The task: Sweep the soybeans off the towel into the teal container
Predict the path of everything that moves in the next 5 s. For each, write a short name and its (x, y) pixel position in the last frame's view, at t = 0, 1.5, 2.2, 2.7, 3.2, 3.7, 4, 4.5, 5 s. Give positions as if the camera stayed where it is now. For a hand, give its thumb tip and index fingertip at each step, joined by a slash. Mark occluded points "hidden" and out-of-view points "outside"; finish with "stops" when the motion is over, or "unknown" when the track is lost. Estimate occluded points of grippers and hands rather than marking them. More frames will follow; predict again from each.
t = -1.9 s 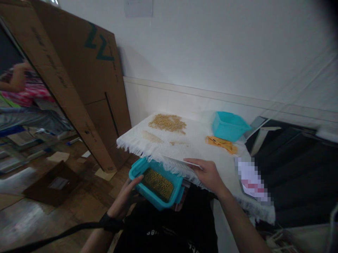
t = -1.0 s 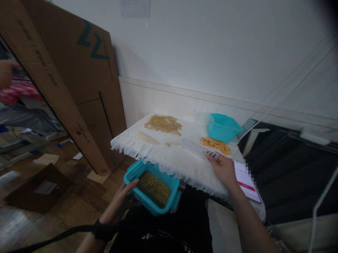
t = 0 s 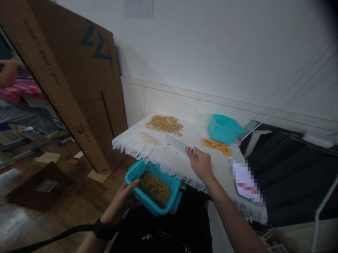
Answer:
white slotted plastic scraper: (180, 145) (187, 146) (182, 149) (182, 149) (179, 152) (177, 157) (181, 160) (166, 168) (196, 143)
small cluster of soybeans: (167, 147) (164, 151) (164, 151) (164, 151) (163, 152) (162, 156) (162, 161) hidden hidden
right hand: (187, 149)/(185, 151) (193, 149)/(193, 154) (191, 152)/(190, 156) (189, 152)/(189, 156) (187, 155)/(184, 155) (186, 159)/(181, 158) (191, 163)/(185, 161) (183, 182)/(171, 173) (200, 150)/(201, 146)

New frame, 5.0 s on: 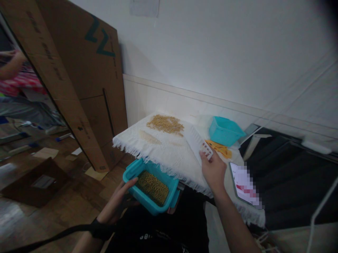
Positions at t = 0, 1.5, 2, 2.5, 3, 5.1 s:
teal container with latches: (152, 186) (145, 185) (145, 186) (145, 186) (146, 188) hidden
white slotted plastic scraper: (198, 143) (153, 131) (160, 135) (167, 133) (155, 136) (188, 132)
left hand: (137, 177)/(138, 174) (130, 177)/(131, 175) (129, 178)/(132, 174) (129, 179)/(132, 174) (131, 178)/(134, 175) unknown
right hand: (201, 151)/(202, 147) (159, 146)/(158, 139) (164, 148)/(163, 142) (168, 135)/(172, 135) (159, 137)/(162, 135) (195, 132)/(197, 136)

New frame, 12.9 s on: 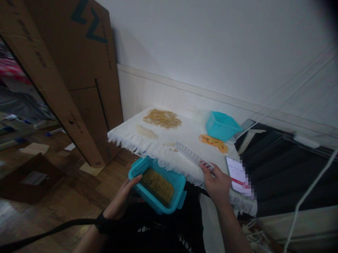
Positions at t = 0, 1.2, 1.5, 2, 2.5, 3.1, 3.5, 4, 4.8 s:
teal container with latches: (158, 185) (155, 182) (155, 182) (155, 182) (156, 182) (155, 183) (153, 181) (149, 180) (147, 179)
white slotted plastic scraper: (193, 157) (195, 150) (195, 152) (190, 156) (185, 151) (181, 149) (175, 148) (184, 151) (174, 150)
small cluster of soybeans: (175, 149) (174, 146) (174, 146) (171, 150) (167, 152) stops
left hand: (141, 175)/(144, 172) (137, 173)/(141, 169) (137, 174)/(141, 171) (139, 173)/(142, 170) (138, 173)/(142, 169) (138, 172)/(141, 170) (136, 172)/(140, 169) (133, 170)/(136, 168) (131, 169)/(134, 168)
right hand: (202, 163)/(201, 163) (203, 156)/(203, 158) (202, 158)/(202, 159) (199, 161)/(198, 161) (194, 157)/(193, 156) (190, 155)/(188, 155) (184, 151)/(182, 151) (193, 157)/(192, 156) (183, 157)/(181, 155)

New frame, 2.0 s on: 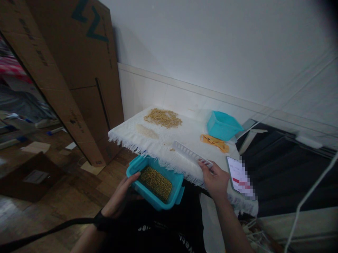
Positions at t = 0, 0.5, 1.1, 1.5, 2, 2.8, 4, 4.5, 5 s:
teal container with latches: (156, 182) (156, 182) (156, 182) (154, 181) (150, 179) (148, 178) (148, 179) stops
white slotted plastic scraper: (191, 156) (186, 151) (182, 149) (176, 148) (185, 151) (175, 150) (174, 147) (175, 160) (196, 143)
small cluster of soybeans: (172, 150) (168, 151) (168, 151) (168, 151) (168, 151) (168, 151) (166, 153) hidden hidden
left hand: (139, 173)/(143, 169) (138, 173)/(143, 169) (139, 172)/(142, 169) (136, 172)/(140, 169) (133, 170)/(137, 167) (132, 169)/(134, 167) (132, 169)/(136, 167) (132, 169)/(136, 167) (135, 170)/(138, 168)
right hand: (200, 161)/(199, 161) (195, 156)/(194, 156) (191, 154)/(189, 155) (185, 151)/(183, 151) (194, 156)/(193, 156) (184, 156)/(182, 155) (183, 152)/(181, 152) (183, 163)/(178, 163) (200, 151)/(200, 157)

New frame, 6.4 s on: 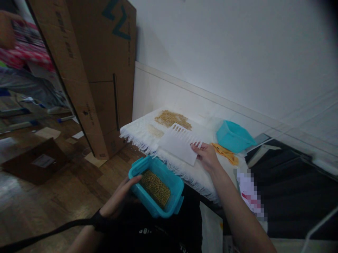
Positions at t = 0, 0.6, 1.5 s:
white slotted plastic scraper: (181, 143) (171, 134) (166, 129)
right hand: (190, 145)/(190, 145) (178, 134)/(179, 135) (171, 129)/(173, 129)

